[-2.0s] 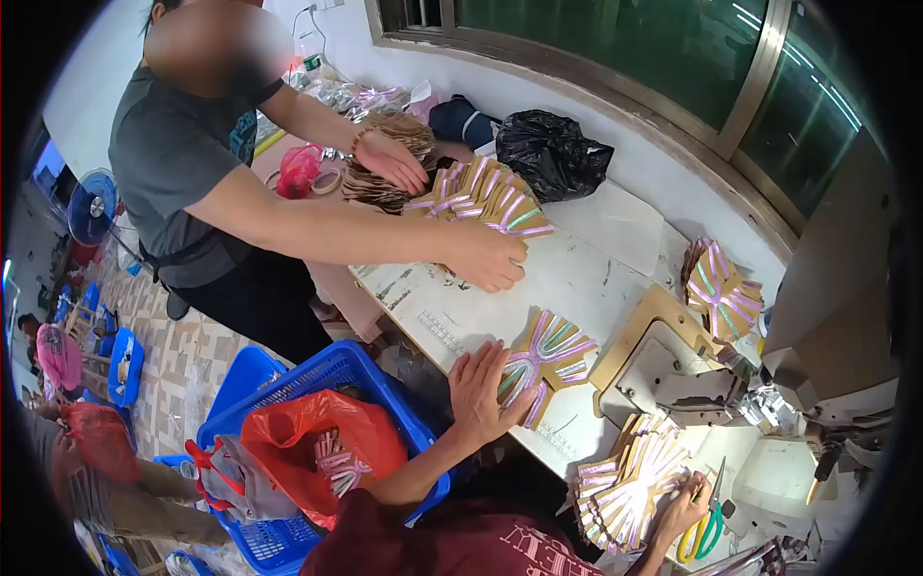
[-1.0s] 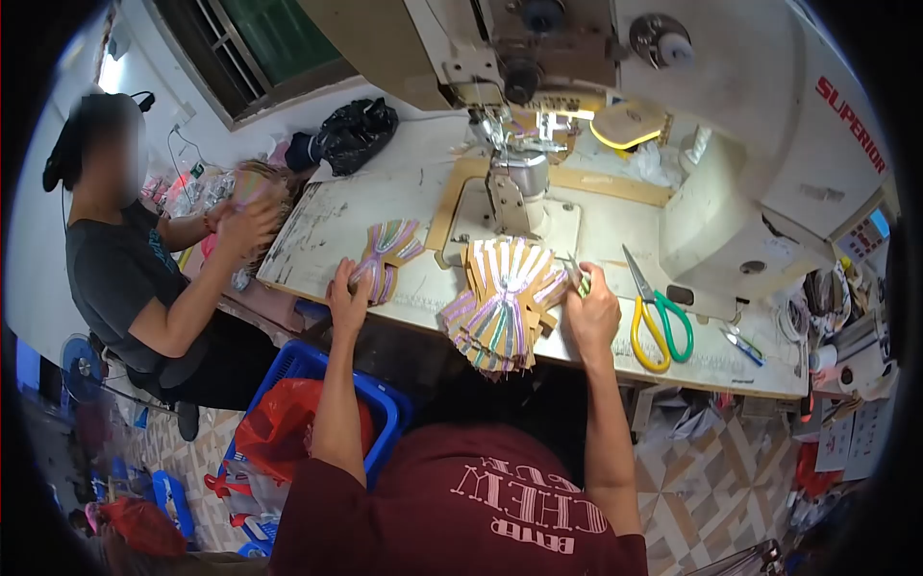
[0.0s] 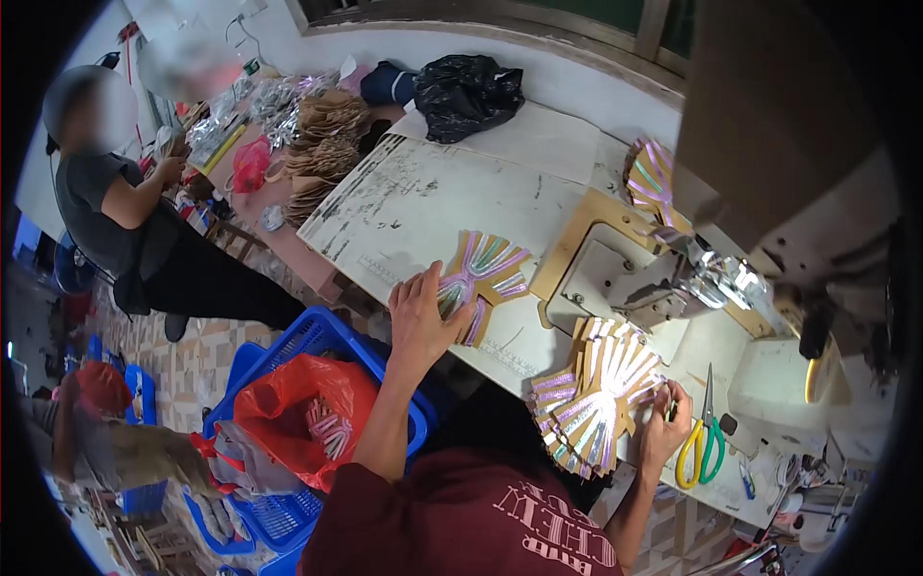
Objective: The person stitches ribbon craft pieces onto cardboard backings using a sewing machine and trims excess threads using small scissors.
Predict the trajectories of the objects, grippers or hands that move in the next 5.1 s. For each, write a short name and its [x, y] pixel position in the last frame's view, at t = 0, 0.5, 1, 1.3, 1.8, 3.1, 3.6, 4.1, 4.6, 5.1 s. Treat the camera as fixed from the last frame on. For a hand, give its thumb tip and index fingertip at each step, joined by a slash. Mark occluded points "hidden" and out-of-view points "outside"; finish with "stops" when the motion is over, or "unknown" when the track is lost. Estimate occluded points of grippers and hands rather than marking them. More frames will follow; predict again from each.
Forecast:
small green-handled thread snips: [671, 406] [675, 406] [674, 408] [673, 412] [673, 411] [667, 408] [667, 409] [671, 409] [674, 412] [693, 403]
bow-shaped cardboard piece with shiny ribbons: [656, 184] [656, 184] [656, 184] [656, 184] [656, 184] [656, 184] [656, 184] [653, 219] [646, 262] [634, 312]
left hand: [465, 308]/[437, 264] [424, 268]/[410, 246] [461, 325]/[451, 296] [459, 319]/[445, 310] [448, 325]/[443, 323] [477, 371]/[446, 332] [467, 345]/[475, 325] [619, 271]/[640, 237] [676, 205]/[681, 187] [700, 285]/[689, 269]

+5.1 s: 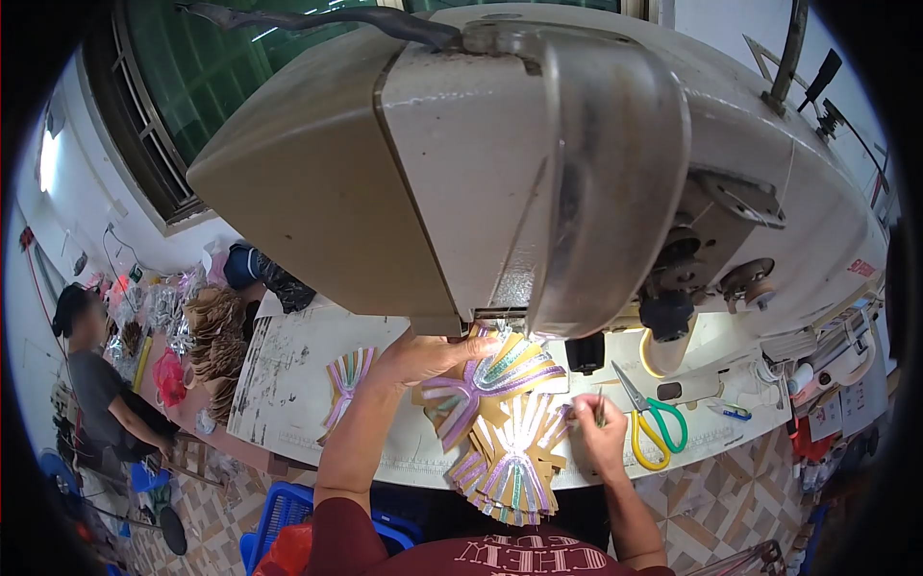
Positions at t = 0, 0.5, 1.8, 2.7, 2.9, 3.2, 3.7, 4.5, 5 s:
small green-handled thread snips: [600, 410] hidden [572, 386] [576, 377] [578, 376] [579, 373] [581, 395] [582, 397] [574, 402]
bow-shaped cardboard piece with shiny ribbons: [476, 386] [494, 399] [507, 395] [499, 367] [497, 367] [489, 368] [484, 355] [511, 346] [512, 346]
left hand: [498, 344]/[491, 332] [493, 341]/[496, 335] [500, 377]/[508, 381] [504, 343]/[500, 356] [501, 341]/[497, 347] [508, 347]/[508, 321] [506, 327]/[500, 299] [492, 372]/[499, 354] [491, 372]/[497, 356]
right hand: [579, 406]/[578, 403] [577, 330]/[575, 330] [580, 335]/[580, 346] [586, 306]/[584, 317] [593, 309]/[587, 319] [591, 326]/[584, 336] [586, 357]/[587, 362] [545, 398]/[551, 395] [566, 381]/[553, 384]

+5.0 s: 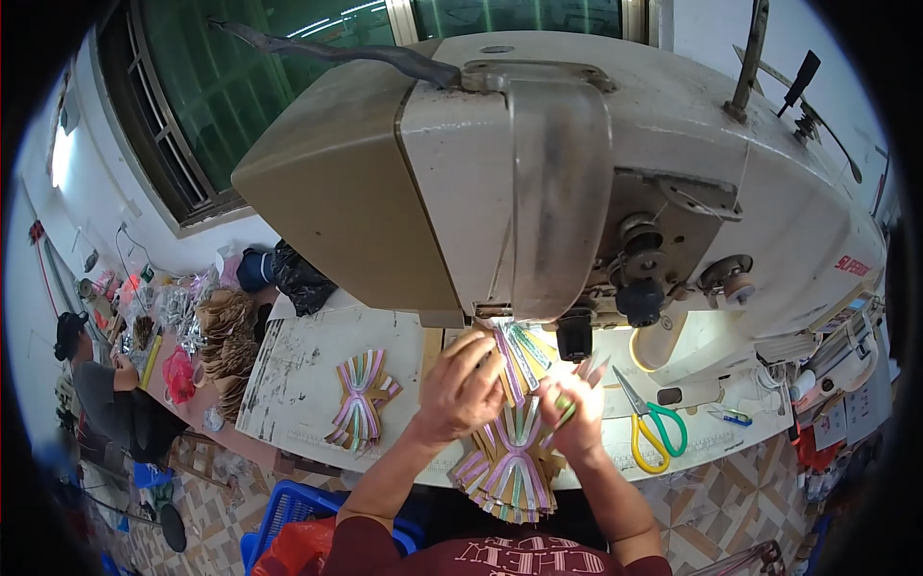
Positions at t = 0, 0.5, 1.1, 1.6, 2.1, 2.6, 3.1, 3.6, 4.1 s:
small green-handled thread snips: [571, 399] [562, 393] [564, 392] [567, 380] [568, 377] [569, 375] [570, 373] [560, 392] [536, 405]
bow-shaped cardboard piece with shiny ribbons: [513, 346] [517, 343] [514, 341] [517, 335] hidden hidden hidden [423, 386] [497, 439]
left hand: [494, 370]/[499, 353] [504, 374]/[512, 354] [493, 377]/[504, 365] [490, 363]/[501, 356] [483, 345]/[494, 334] [436, 263]/[452, 257] [421, 264]/[425, 258] [414, 384]/[418, 375] [482, 455]/[474, 424]
right hand: [564, 379]/[552, 382] [565, 345]/[559, 363] [566, 339]/[562, 356] [567, 331]/[566, 344] [567, 319]/[579, 321] [561, 320]/[572, 320] [569, 325]/[566, 341] [531, 399]/[528, 395] [517, 411]/[511, 397]

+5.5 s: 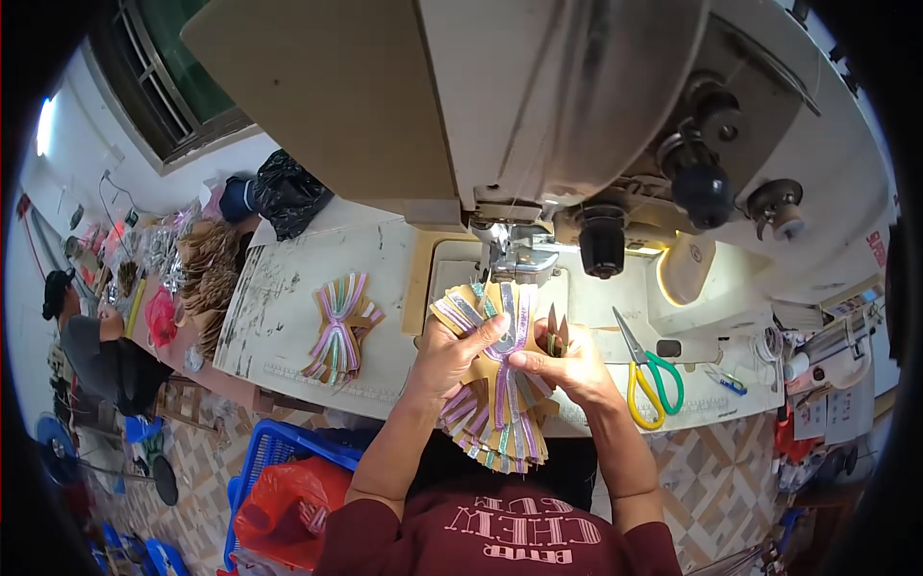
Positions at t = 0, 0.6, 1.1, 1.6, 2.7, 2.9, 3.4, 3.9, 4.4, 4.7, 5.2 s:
small green-handled thread snips: [557, 336] [549, 341] [565, 349] [566, 347] [554, 357] [548, 353] [574, 308] [574, 320] [574, 332] [581, 332] [599, 318]
bow-shaped cardboard piece with shiny ribbons: [503, 353] [506, 372] [520, 373] [516, 365] [508, 374] [503, 372] [503, 332] [501, 321] [502, 317] [504, 300] [505, 280]
left hand: [505, 319]/[504, 299] [475, 306]/[482, 295] [438, 283]/[433, 284] [501, 349]/[468, 302] [502, 365]/[506, 339] [505, 361]/[506, 334] [508, 307]/[513, 274] [503, 291]/[502, 268] [500, 299]/[505, 283] [497, 278]/[504, 269] [493, 269]/[490, 276]
right hand: [518, 355]/[522, 353] [517, 364]/[516, 361] [531, 365]/[539, 370] [530, 359]/[532, 364] [521, 369]/[518, 370] [516, 367]/[517, 373] [534, 313]/[532, 292] [534, 301]/[528, 279] [545, 340]/[533, 343] [540, 335]/[526, 333] [550, 319]/[553, 323]

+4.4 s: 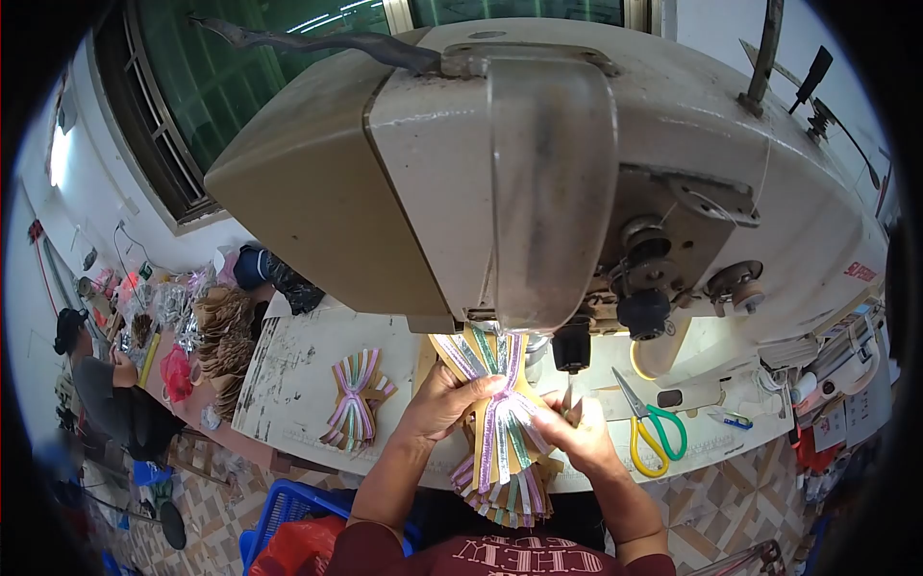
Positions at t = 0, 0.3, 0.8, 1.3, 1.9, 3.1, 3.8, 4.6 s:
small green-handled thread snips: [567, 402] [573, 401] [589, 388] [571, 410] hidden hidden hidden hidden
bow-shaped cardboard piece with shiny ribbons: [500, 393] [501, 379] [503, 360] [506, 352] [510, 349] [500, 343] stops
left hand: [498, 379]/[502, 363] [495, 360]/[500, 352] [491, 351]/[489, 357] [494, 340]/[494, 353] [476, 345]/[482, 332] [487, 360]/[493, 337] [493, 367]/[495, 341] [488, 379]/[494, 367]
right hand: [540, 411]/[530, 413] [535, 407]/[524, 405] [544, 392]/[548, 394] [566, 368]/[568, 364] [708, 433]/[711, 420] [887, 298]/[885, 292] [878, 302]/[873, 292] [836, 381]/[832, 373]

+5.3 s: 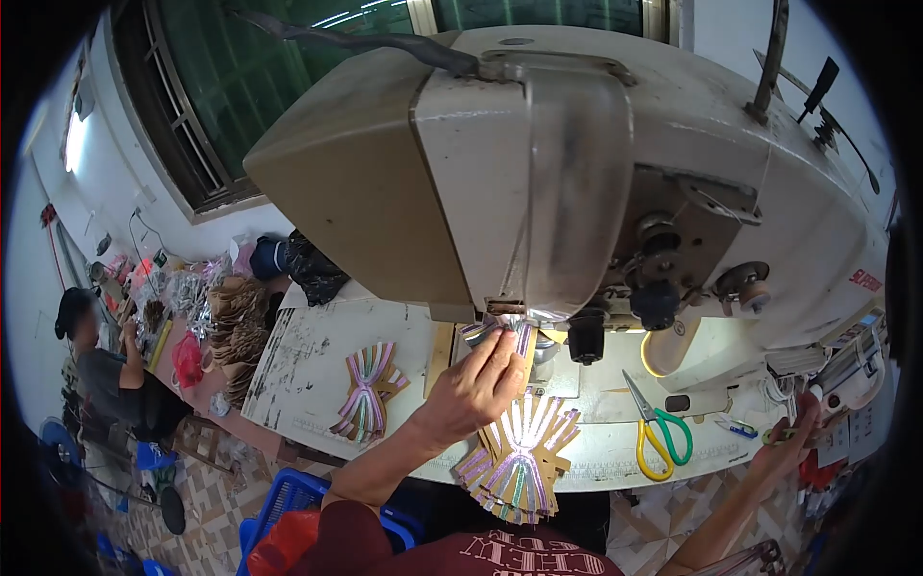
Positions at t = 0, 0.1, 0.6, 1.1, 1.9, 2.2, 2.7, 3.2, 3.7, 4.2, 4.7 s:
small green-handled thread snips: [789, 431] [781, 433] [723, 430] [711, 434] [687, 437] [661, 442] [642, 416] [632, 422] [630, 427] [628, 433] [634, 442]
bow-shaped cardboard piece with shiny ribbons: [512, 340] [512, 340] [514, 343] [519, 335] [510, 323] [503, 330] [492, 340] [482, 350] [474, 382] [473, 384] [482, 382]
left hand: [516, 370]/[512, 353] [520, 371]/[514, 352] [504, 383]/[514, 367] [507, 364]/[518, 347] [499, 345]/[508, 333] [482, 319]/[487, 304] [506, 308]/[517, 298] [500, 327]/[501, 315] [507, 347]/[499, 331] [504, 347]/[502, 344] [496, 357]/[488, 351]
right hand: [816, 409]/[814, 397] [811, 410]/[807, 398] [746, 407]/[735, 401] [721, 412]/[713, 407] [696, 419]/[689, 413] [679, 421]/[674, 417] [636, 417]/[641, 407] [630, 417]/[636, 402] [605, 414]/[604, 406] [610, 420]/[606, 418] [622, 435]/[621, 431]

